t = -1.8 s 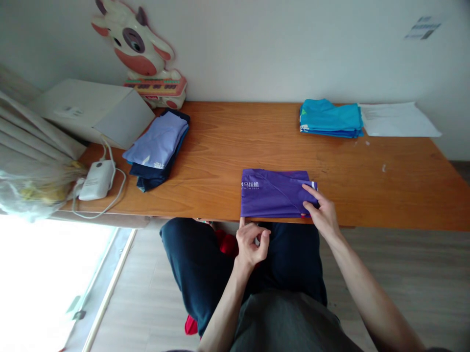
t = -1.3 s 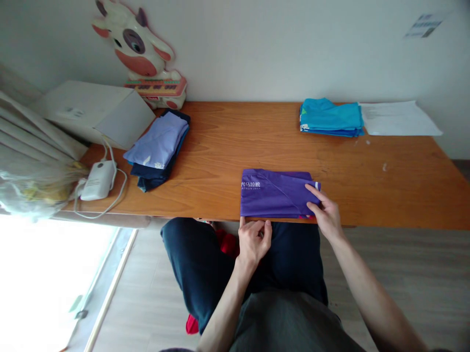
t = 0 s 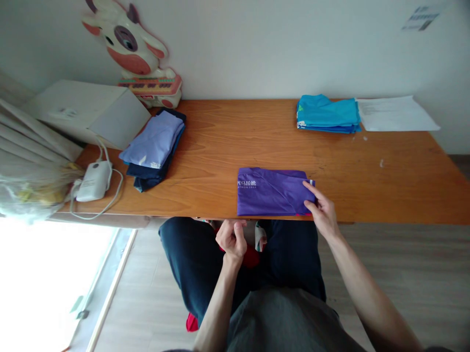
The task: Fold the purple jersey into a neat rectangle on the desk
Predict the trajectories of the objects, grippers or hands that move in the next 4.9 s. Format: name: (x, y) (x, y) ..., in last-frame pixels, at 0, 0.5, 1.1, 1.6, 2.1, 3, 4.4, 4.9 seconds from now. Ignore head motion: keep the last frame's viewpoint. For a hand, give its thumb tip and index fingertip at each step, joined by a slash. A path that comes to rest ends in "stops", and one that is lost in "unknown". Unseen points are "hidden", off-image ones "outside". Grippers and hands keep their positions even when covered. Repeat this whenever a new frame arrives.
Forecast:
left hand: (237, 224)/(246, 227) (275, 208)/(281, 203) (274, 188)/(266, 170) (275, 189)/(264, 171) (260, 191)/(251, 172) (237, 195)/(235, 180) (238, 204)/(242, 190) (238, 210)/(243, 187)
right hand: (304, 201)/(303, 183) (310, 198)/(311, 179) (278, 188)/(277, 168) stops

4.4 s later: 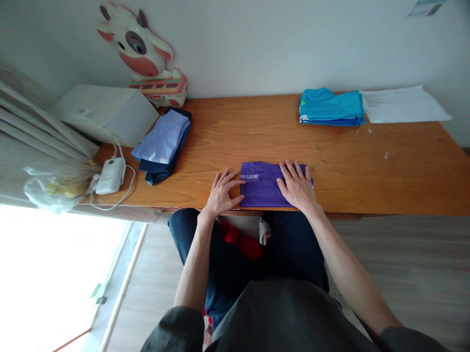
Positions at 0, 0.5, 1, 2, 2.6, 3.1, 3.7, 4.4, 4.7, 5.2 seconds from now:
right hand: (279, 179)/(281, 164) (279, 179)/(281, 162) (279, 179)/(281, 163) (279, 179)/(281, 163) (279, 179)/(281, 164) (279, 179)/(281, 163) (279, 179)/(281, 163) (288, 173)/(292, 155) (308, 178)/(315, 172) (295, 186)/(300, 183)

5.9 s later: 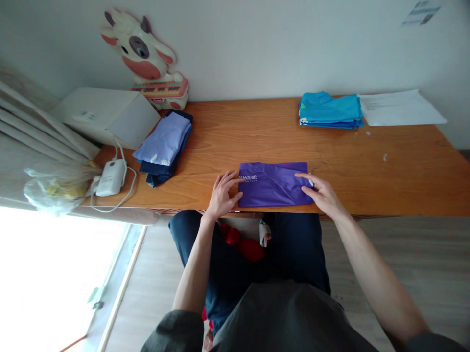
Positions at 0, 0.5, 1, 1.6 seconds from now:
left hand: (241, 192)/(244, 180) (239, 185)/(236, 175) (239, 184)/(230, 171) (238, 183)/(232, 172)
right hand: (301, 187)/(294, 177) (309, 190)/(303, 173) (293, 190)/(286, 169) (294, 188)/(288, 167)

